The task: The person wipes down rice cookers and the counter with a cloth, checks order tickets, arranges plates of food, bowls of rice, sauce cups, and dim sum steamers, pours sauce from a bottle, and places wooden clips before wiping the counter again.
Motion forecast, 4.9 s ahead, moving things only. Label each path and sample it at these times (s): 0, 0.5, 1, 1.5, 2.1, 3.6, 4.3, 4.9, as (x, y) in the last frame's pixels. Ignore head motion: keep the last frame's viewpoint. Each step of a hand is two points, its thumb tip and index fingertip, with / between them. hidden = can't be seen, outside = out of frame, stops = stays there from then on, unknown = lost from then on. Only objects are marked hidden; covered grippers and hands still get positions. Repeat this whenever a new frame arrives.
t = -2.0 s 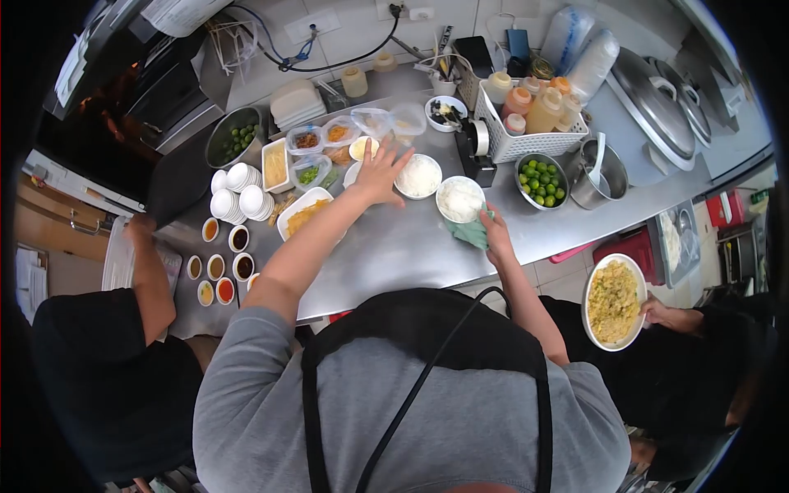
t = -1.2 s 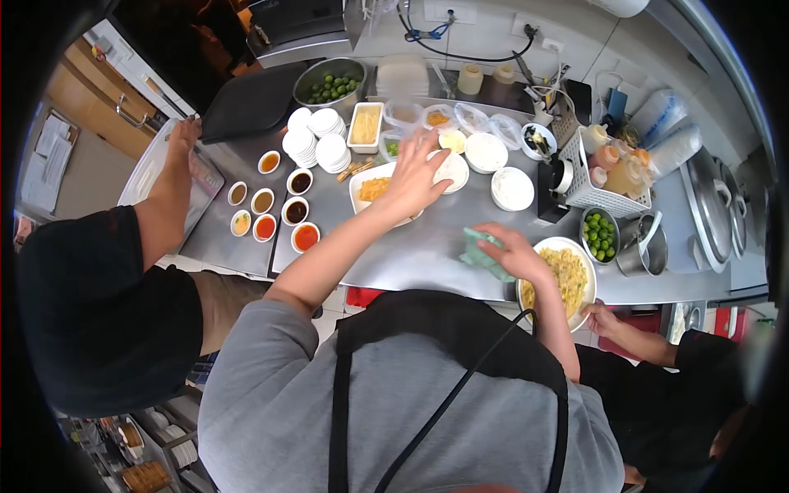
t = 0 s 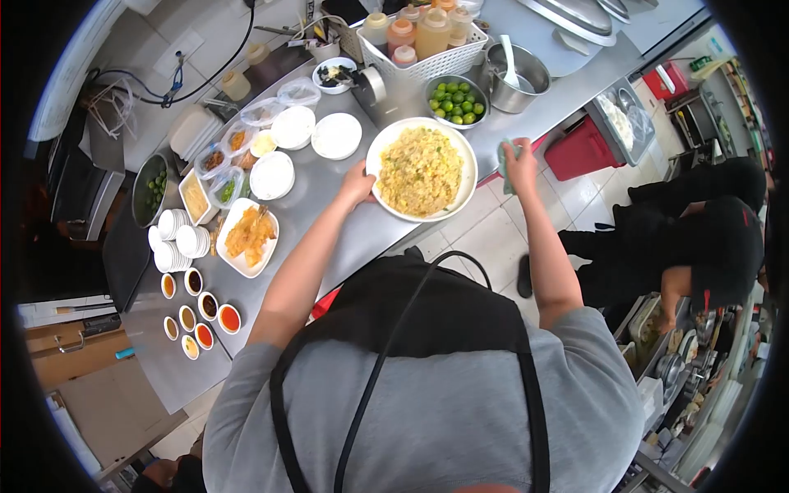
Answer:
green cloth: (507, 166) (429, 164) stops
large plate of fried rice: (422, 170) (369, 208) (349, 215) (337, 227) (329, 232) (332, 227) (336, 221) (340, 222)
metal spoon: hidden hidden hidden hidden (363, 189) (342, 240) (517, 86) (353, 184)
left hand: (374, 178)/(375, 164) (333, 270)/(324, 255) (335, 273)/(335, 267) (295, 264)/(300, 259) (334, 269)/(332, 258) (328, 273)/(333, 267) (312, 269)/(314, 262) (329, 270)/(322, 263)
right hand: (506, 146)/(516, 146) (477, 86)/(476, 83) (496, 51)/(502, 61) (525, 64)/(519, 57) (394, 203)/(375, 191) (390, 242)/(367, 239) (523, 91)/(518, 79) (396, 203)/(379, 193)

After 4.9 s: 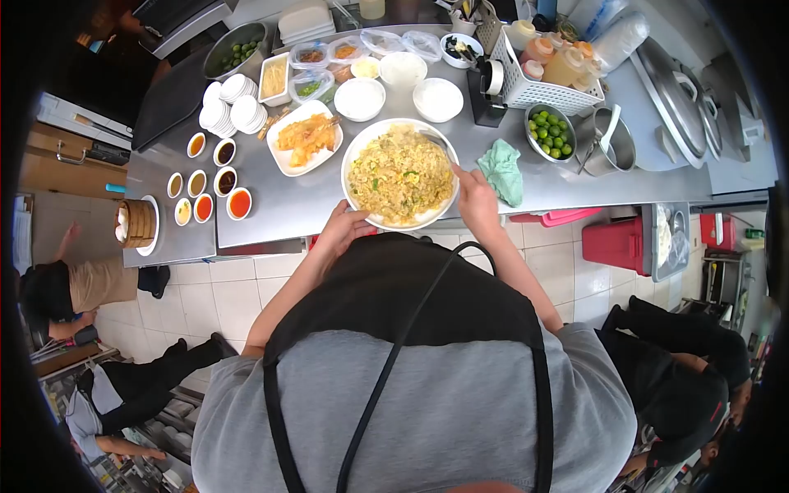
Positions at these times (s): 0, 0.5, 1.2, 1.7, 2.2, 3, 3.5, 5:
large plate of fried rice: (401, 174) (399, 173) (397, 164) (379, 165) stops
squeeze bottle of brown sauce: (407, 3) (407, 3) (407, 3) (407, 3) outside (229, 118) (118, 202) (137, 202)
bamboo steamer of dumplings: (126, 224) (126, 224) (126, 224) (126, 224) (126, 224) (126, 224) (126, 224) (112, 215)
left hand: (367, 209)/(362, 201) (366, 209)/(363, 202) (345, 191)/(348, 187) (317, 273)/(318, 270) (360, 384)/(363, 391) (240, 358)/(238, 359) (223, 355)/(223, 355) (97, 226)/(98, 220)
right hand: (466, 184)/(457, 166) (458, 181)/(448, 163) (613, 122)/(616, 117) (412, 17)/(424, 3) (404, 3)/outside (194, 105)/(214, 59) (130, 203)/(113, 189) (137, 209)/(127, 204)

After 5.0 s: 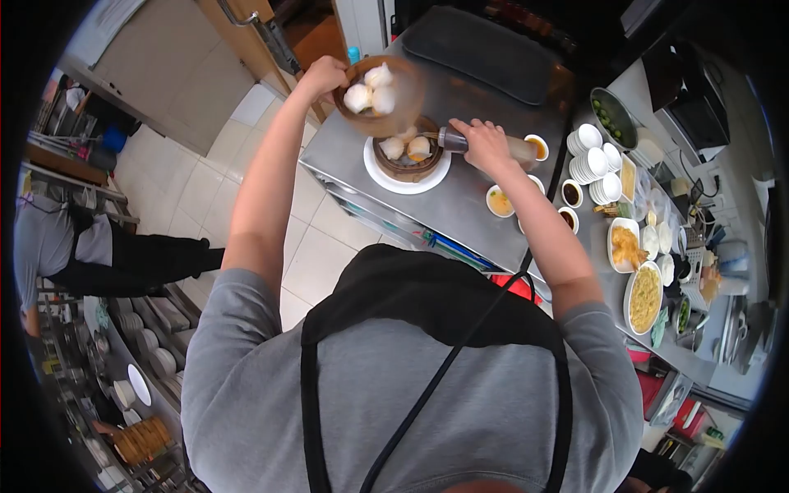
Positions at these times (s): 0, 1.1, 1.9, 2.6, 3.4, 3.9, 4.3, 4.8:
squeeze bottle of brown sauce: (491, 147) (712, 235) (688, 197) hidden hidden (685, 198) stops
bamboo steamer of dumplings: (376, 95) (375, 129) (378, 134) (396, 122) (396, 122) (346, 185) (385, 199) (499, 224)
round white plate: (139, 385) (139, 385) (139, 385) (139, 385) (139, 385) (139, 385) (427, 217) (546, 257)
left hand: (345, 82)/(346, 77) (359, 124)/(360, 122) (368, 135)/(361, 134) (269, 203)/(267, 207) (343, 149)/(334, 147) (346, 164)/(355, 165) (383, 170)/(393, 168) (514, 209)/(523, 214)
right hand: (473, 149)/(456, 123) (705, 228)/(721, 236) (683, 187)/(694, 199) (685, 153)/(683, 138) (503, 221)/(499, 208) (475, 206)/(463, 193) (490, 214)/(469, 199) (588, 266)/(581, 250)

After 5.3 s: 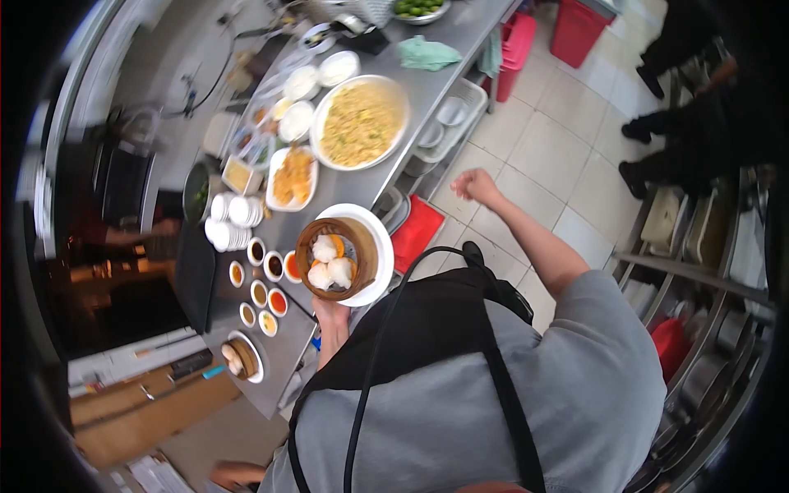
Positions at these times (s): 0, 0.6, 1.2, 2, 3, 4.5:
bamboo steamer of dumplings: (335, 259) (339, 251) (342, 244) (249, 293) (193, 274) (190, 274)
round white plate: (350, 255) (344, 235) (339, 220) (208, 325) (184, 279) (194, 273)
wooden clip: hidden hidden (476, 75) (266, 231) (197, 242) (150, 244)
right hand: (452, 183)/(454, 189) (473, 80)/(471, 83) (481, 73)/(480, 76) (280, 229)/(290, 226) (309, 228)/(306, 218) (415, 64)/(411, 51)

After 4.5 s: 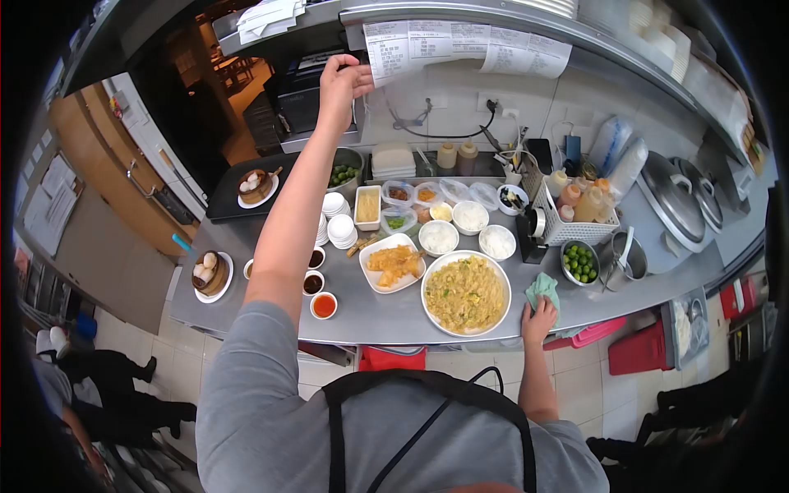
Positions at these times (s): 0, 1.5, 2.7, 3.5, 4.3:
green cloth: (541, 291) hidden (557, 329) (547, 304) (547, 304)

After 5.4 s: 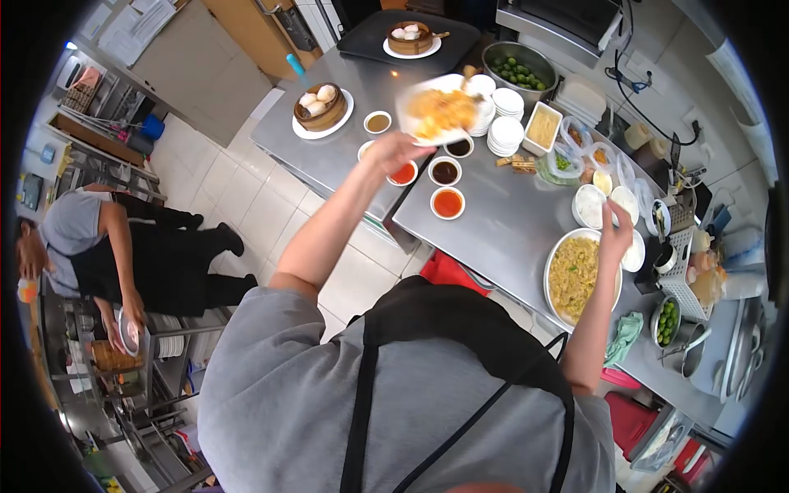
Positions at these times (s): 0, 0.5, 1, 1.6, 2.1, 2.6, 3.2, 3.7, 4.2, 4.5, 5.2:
green cloth: (623, 338) (623, 338) (623, 338) (623, 338) (623, 338) (623, 338) (623, 338) (623, 338) (630, 326) stops
large plate of fried rice: (579, 277) (579, 277) (579, 277) (581, 276) (577, 285) (582, 256) stops
white dish of fried shrimp: (440, 110) (375, 83) stops
bowl of white rice: (590, 206) (590, 206) (590, 206) (598, 210) (601, 203) (355, 131) (319, 128) (335, 111) (377, 127) stops
wooden clip: (467, 76) (382, 60) (390, 56) stops
left hand: (417, 138)/(425, 131) (368, 93)/(369, 89) (480, 100)/(471, 83) (611, 229)/(610, 180) (600, 222)/(612, 173) (375, 144)/(337, 106) (338, 134)/(306, 104) (380, 96)/(356, 70) (653, 90)/(662, 71) (722, 73)/(719, 64) unknown
right hand: (606, 206)/(609, 203) (610, 286)/(612, 287) (619, 304)/(625, 304) (588, 324)/(587, 319) (580, 332)/(582, 329) (585, 301)/(584, 297) (583, 302)/(581, 299) (585, 301)/(585, 298) (623, 338)/(628, 336) (625, 336)/(635, 333) (625, 337)/(634, 334)

